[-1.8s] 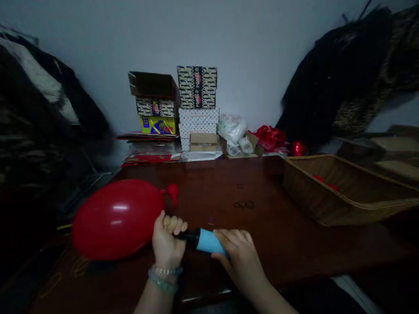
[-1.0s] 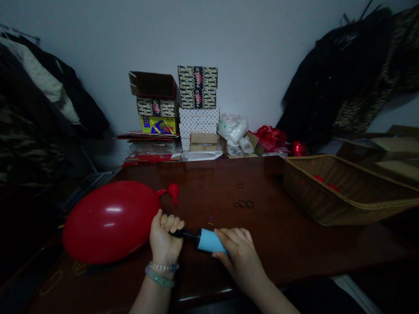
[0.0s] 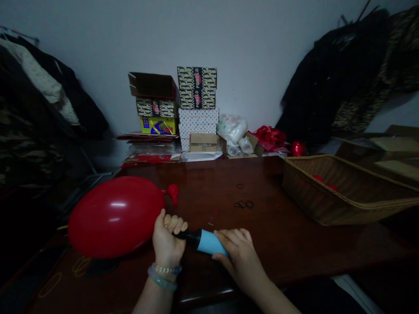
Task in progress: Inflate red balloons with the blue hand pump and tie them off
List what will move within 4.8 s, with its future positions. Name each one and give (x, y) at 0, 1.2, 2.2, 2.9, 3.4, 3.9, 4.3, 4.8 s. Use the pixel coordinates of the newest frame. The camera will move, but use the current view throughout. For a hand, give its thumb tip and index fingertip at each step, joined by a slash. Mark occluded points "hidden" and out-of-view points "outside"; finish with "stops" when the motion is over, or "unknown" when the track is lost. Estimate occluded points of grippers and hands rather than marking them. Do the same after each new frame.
inflated red balloon: (116, 217) (114, 219) (111, 219) (87, 227) (104, 222) (95, 220) (121, 215) (84, 228)
blue hand pump: (213, 243) (212, 241) (214, 241) (225, 233) (215, 240) (226, 234) (213, 244) (226, 233)
left hand: (168, 210)/(165, 230) (164, 210)/(161, 229) (166, 209)/(164, 230) (152, 208)/(150, 227) (164, 208)/(161, 228) (152, 207)/(150, 226) (170, 210)/(166, 229) (150, 207)/(148, 227)
right hand: (215, 254)/(213, 232) (214, 254)/(212, 233) (216, 253)/(214, 233) (228, 243)/(225, 225) (218, 251)/(216, 232) (227, 244)/(225, 226) (214, 254)/(214, 235) (227, 243)/(225, 225)

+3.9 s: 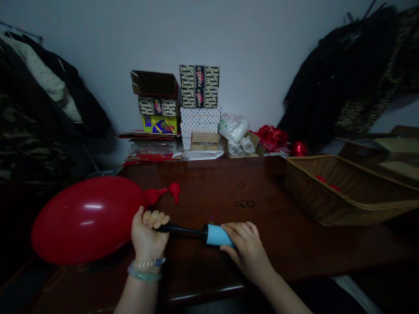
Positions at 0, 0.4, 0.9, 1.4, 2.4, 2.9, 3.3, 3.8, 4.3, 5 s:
inflated red balloon: (88, 220) (115, 214) (77, 227) (107, 218) (103, 219) (87, 223) (94, 222) (92, 223) (90, 222) (77, 227)
blue hand pump: (221, 235) (208, 245) (222, 234) (211, 244) (211, 242) (218, 237) (217, 239) (214, 239) (219, 237) (222, 235)
left hand: (147, 207)/(145, 226) (165, 210)/(161, 230) (146, 207)/(143, 226) (162, 209)/(158, 229) (161, 209)/(157, 228) (150, 207)/(147, 226) (154, 208)/(151, 227) (154, 207)/(151, 227) (152, 207)/(149, 227) (141, 206)/(139, 227)
right hand: (223, 246)/(221, 227) (209, 255)/(209, 236) (223, 245)/(221, 226) (213, 254)/(213, 235) (213, 252)/(212, 233) (220, 246)/(219, 228) (218, 248)/(216, 230) (216, 248)/(216, 229) (221, 246)/(219, 228) (224, 247)/(221, 225)

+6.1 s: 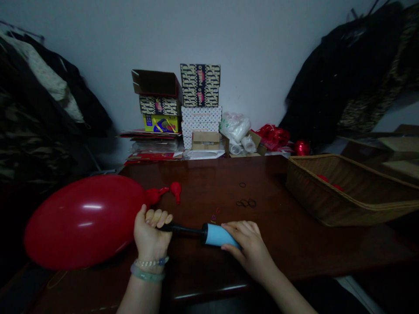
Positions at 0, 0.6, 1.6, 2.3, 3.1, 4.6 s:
inflated red balloon: (85, 222) (107, 214) (110, 214) (108, 214) (81, 226) (102, 220)
blue hand pump: (221, 236) (209, 242) (213, 242) (216, 240) (222, 234) (216, 240)
left hand: (151, 205)/(148, 225) (163, 208)/(160, 229) (168, 207)/(165, 228) (166, 206)/(163, 226) (151, 207)/(149, 227) (167, 206)/(164, 227)
right hand: (224, 246)/(221, 227) (212, 253)/(211, 233) (214, 252)/(213, 233) (217, 249)/(217, 231) (226, 243)/(224, 226) (219, 250)/(217, 232)

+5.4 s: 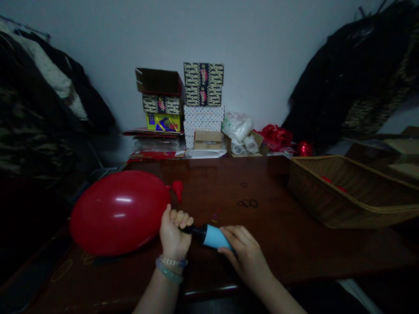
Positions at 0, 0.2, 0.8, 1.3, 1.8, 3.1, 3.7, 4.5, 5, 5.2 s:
inflated red balloon: (120, 213) (116, 214) (103, 214) (57, 227) (80, 209) (135, 187) (138, 187) (184, 183) (234, 177) (245, 174)
blue hand pump: (219, 239) (218, 240) (218, 238) (236, 225) (276, 203) (281, 215) (280, 216) (288, 218) stops
left hand: (173, 204)/(172, 224) (173, 204)/(173, 224) (169, 204)/(169, 222) (141, 203)/(149, 220) (164, 201)/(167, 223) (192, 205)/(190, 230) (192, 207)/(189, 230) (218, 215)/(212, 243) (233, 228)/(229, 249) (218, 220)/(225, 251)
right hand: (221, 249)/(219, 231) (220, 249)/(218, 231) (223, 251)/(217, 226) (238, 236)/(236, 212) (270, 211)/(282, 199) (281, 221)/(288, 213) (277, 220)/(288, 209) (221, 242)/(219, 218) (232, 220)/(224, 211) (233, 220)/(226, 212)

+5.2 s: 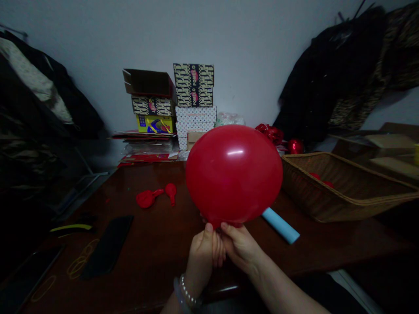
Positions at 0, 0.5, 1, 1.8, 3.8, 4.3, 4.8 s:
inflated red balloon: (234, 175) (248, 179) (202, 168) (232, 206) hidden hidden (113, 206)
small purple rubber band: (209, 220) (209, 220) (209, 220) (209, 220) (209, 220) (205, 220) (201, 223)
left hand: (207, 224)/(215, 257) (211, 222)/(210, 235) (159, 211)/(165, 223) (189, 233)/(188, 245) unknown
right hand: (221, 224)/(215, 216) (215, 224)/(211, 233) (230, 205)/(225, 202) (278, 193)/(260, 180) (224, 216)/(228, 195) (208, 224)/(205, 221) (200, 218)/(203, 224)

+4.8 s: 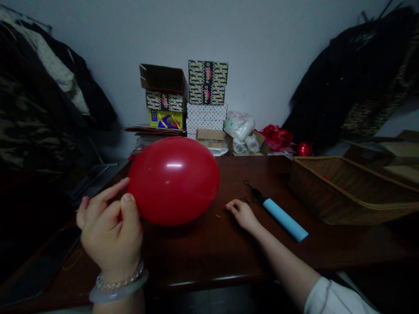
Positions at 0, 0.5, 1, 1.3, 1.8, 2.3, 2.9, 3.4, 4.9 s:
inflated red balloon: (174, 181) outside outside outside outside outside outside outside outside
small purple rubber band: (226, 208) (268, 218) (227, 246) (230, 246) (225, 256) (221, 263) (202, 237) (223, 276) (243, 276)
left hand: (132, 201)/(140, 212) (197, 254)/(208, 264) (226, 254)/(228, 274) (227, 253)/(227, 277) (224, 258)/(227, 283) (225, 265)/(223, 294) (226, 277)/(226, 312) (229, 280)/(243, 303) (232, 255)/(230, 262)
right hand: (225, 204)/(226, 209) (269, 209)/(267, 214) (234, 236)/(236, 244) (234, 238)/(240, 250) (231, 244)/(236, 255) (227, 259)/(218, 214) (217, 263)/(219, 242) outside/(200, 256) (244, 270)/(240, 278)

